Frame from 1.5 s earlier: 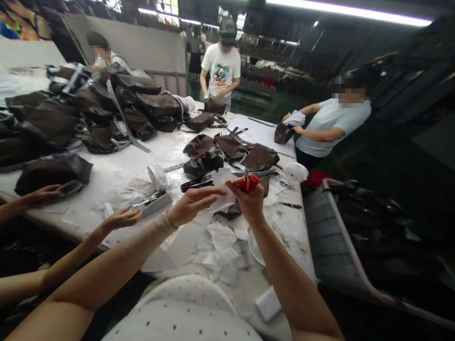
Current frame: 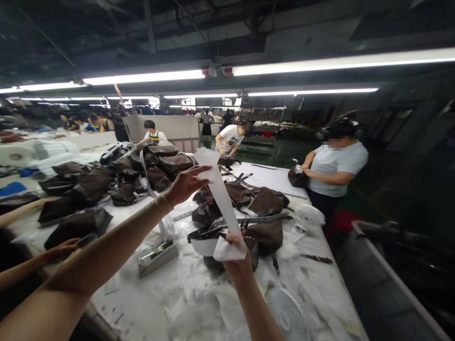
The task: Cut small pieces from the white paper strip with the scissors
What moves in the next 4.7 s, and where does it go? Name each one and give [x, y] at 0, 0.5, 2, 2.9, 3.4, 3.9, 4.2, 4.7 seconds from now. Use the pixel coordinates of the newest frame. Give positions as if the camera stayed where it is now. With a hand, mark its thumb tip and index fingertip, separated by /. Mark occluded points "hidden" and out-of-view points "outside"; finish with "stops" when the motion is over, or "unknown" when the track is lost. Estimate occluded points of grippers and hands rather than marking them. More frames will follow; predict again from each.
red-handled scissors: [228, 240] [222, 282] [230, 237] [228, 238] [229, 237] [241, 256] [237, 222] [241, 220]
long white paper strip: [223, 201] [207, 237] [199, 268] [201, 270] [202, 272] [200, 275] [204, 269] [216, 247]
left hand: [210, 182]/[213, 168] [213, 227]/[210, 199] [214, 254]/[221, 218] [217, 255]/[225, 219] [218, 258]/[226, 220] [215, 259]/[217, 216] [216, 250]/[221, 231] [215, 248]/[214, 222]
right hand: [239, 236]/[237, 240] [221, 269]/[216, 282] [222, 241]/[227, 255] [220, 244]/[226, 254] [221, 246]/[230, 256] [221, 251]/[228, 254] [226, 221]/[231, 222] [224, 220]/[231, 225]

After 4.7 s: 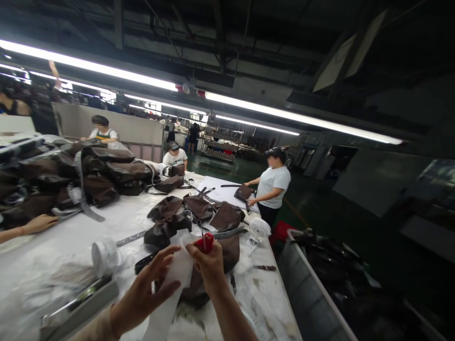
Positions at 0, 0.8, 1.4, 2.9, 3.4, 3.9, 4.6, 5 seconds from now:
red-handled scissors: [205, 241] [201, 267] [190, 277] [187, 275] [199, 295] [201, 251] [207, 242] [202, 244]
long white paper strip: [176, 277] [148, 301] [151, 317] [150, 329] [157, 340] [175, 272] [178, 262] [171, 267]
left hand: [174, 278]/[175, 246] [166, 279]/[175, 249] [171, 294]/[183, 253] [175, 299]/[187, 250] [170, 294]/[181, 247] [173, 278]/[175, 282] [169, 288]/[172, 244] [176, 280]/[182, 260]
right hand: [187, 244]/[194, 248] [198, 259]/[199, 273] [181, 277]/[185, 297] [178, 284]/[187, 297] [175, 307]/[186, 305] [186, 253]/[193, 256] [188, 246]/[198, 252] [187, 246]/[193, 252]

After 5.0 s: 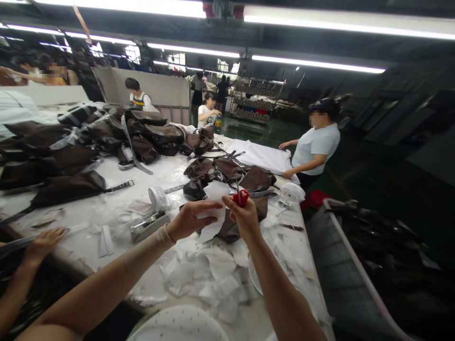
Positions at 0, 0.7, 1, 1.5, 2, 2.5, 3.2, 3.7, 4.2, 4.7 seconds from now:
red-handled scissors: [240, 196] [237, 220] [232, 217] [231, 217] [236, 222] [247, 208] [236, 199] [239, 207] [241, 222] [238, 221]
long white paper strip: [213, 210] [213, 206] [214, 204] [217, 203] [216, 201] [220, 212] [216, 211] [212, 206] [211, 204] [214, 203]
left hand: [218, 221]/[222, 207] [217, 223]/[220, 195] [218, 225]/[222, 197] [222, 229]/[226, 199] [220, 227]/[222, 195] [218, 224]/[221, 202] [214, 213]/[216, 196] [216, 215]/[220, 203] [216, 223]/[219, 197] [218, 225]/[222, 196]
right hand: [226, 195]/[230, 202] [230, 219]/[233, 233] [224, 218]/[229, 232] [221, 221]/[228, 233] [223, 233]/[229, 231] [231, 212]/[239, 217] [227, 198]/[235, 208] [241, 199]/[235, 208] [235, 220]/[234, 232] [230, 220]/[230, 235]

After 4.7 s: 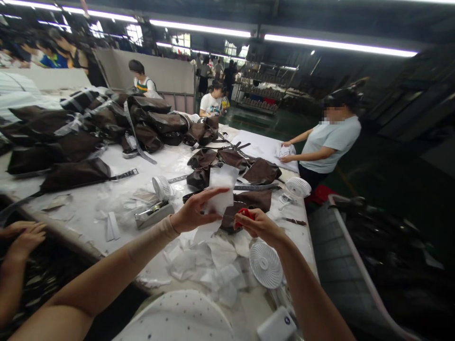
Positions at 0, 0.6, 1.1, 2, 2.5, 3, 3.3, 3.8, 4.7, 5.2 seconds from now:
red-handled scissors: [244, 215] [245, 214] [243, 211] [242, 210] [240, 210] [250, 208] [249, 188] [246, 189] [237, 207] [244, 234]
long white paper strip: [220, 195] [221, 196] [222, 196] [224, 196] [220, 197] [222, 203] [225, 201] [222, 198] [213, 215] [210, 206]
left hand: [223, 218]/[228, 188] [225, 220]/[226, 183] [226, 223]/[228, 182] [228, 225]/[230, 182] [225, 223]/[226, 180] [221, 220]/[226, 187] [221, 213]/[230, 198] [221, 212]/[229, 194] [219, 234]/[224, 226] [214, 232]/[219, 208]
right hand: [236, 214]/[235, 228] [240, 212]/[238, 226] [236, 211]/[235, 225] [233, 211]/[235, 224] [230, 217]/[236, 223] [231, 213]/[240, 214] [232, 190]/[235, 193] [234, 188]/[239, 194] [223, 207]/[235, 216] [238, 229]/[240, 245]

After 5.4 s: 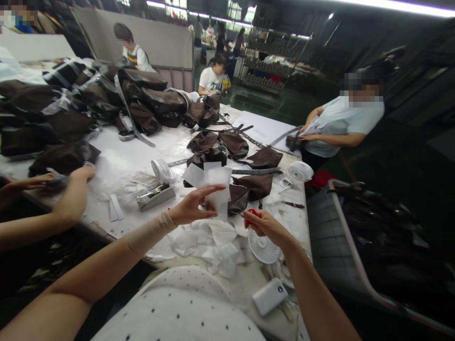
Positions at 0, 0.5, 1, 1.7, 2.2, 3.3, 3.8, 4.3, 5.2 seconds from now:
red-handled scissors: [251, 216] [244, 210] [242, 209] [243, 208] [242, 208] [243, 207] [244, 206] [241, 206] [232, 233]
left hand: [218, 214]/[225, 188] [219, 218]/[229, 189] [220, 218]/[231, 189] [220, 218]/[231, 187] [221, 217]/[231, 187] [222, 216]/[231, 183] [222, 216]/[232, 184] [224, 217]/[234, 185] [185, 221]/[183, 220]
right hand: [243, 210]/[246, 227] [235, 207]/[242, 223] [234, 207]/[243, 222] [233, 206]/[243, 220] [233, 208]/[243, 219] [233, 205]/[243, 218] [233, 206]/[244, 217] [230, 207]/[240, 218] [227, 229]/[227, 238]

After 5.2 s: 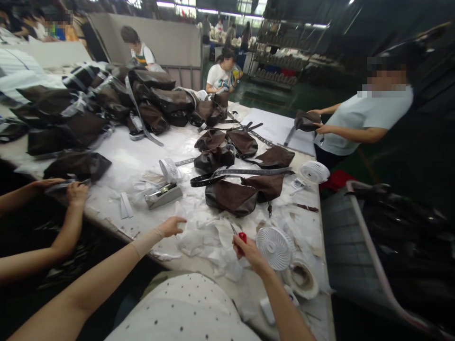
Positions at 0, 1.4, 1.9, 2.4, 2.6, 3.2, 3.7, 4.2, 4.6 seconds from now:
red-handled scissors: [240, 236] hidden hidden [227, 251] [229, 257] [220, 232] [202, 211] [205, 230] [208, 233]
short white paper strip: hidden hidden hidden hidden [184, 206] [171, 187] [187, 198] [184, 208] [179, 208]

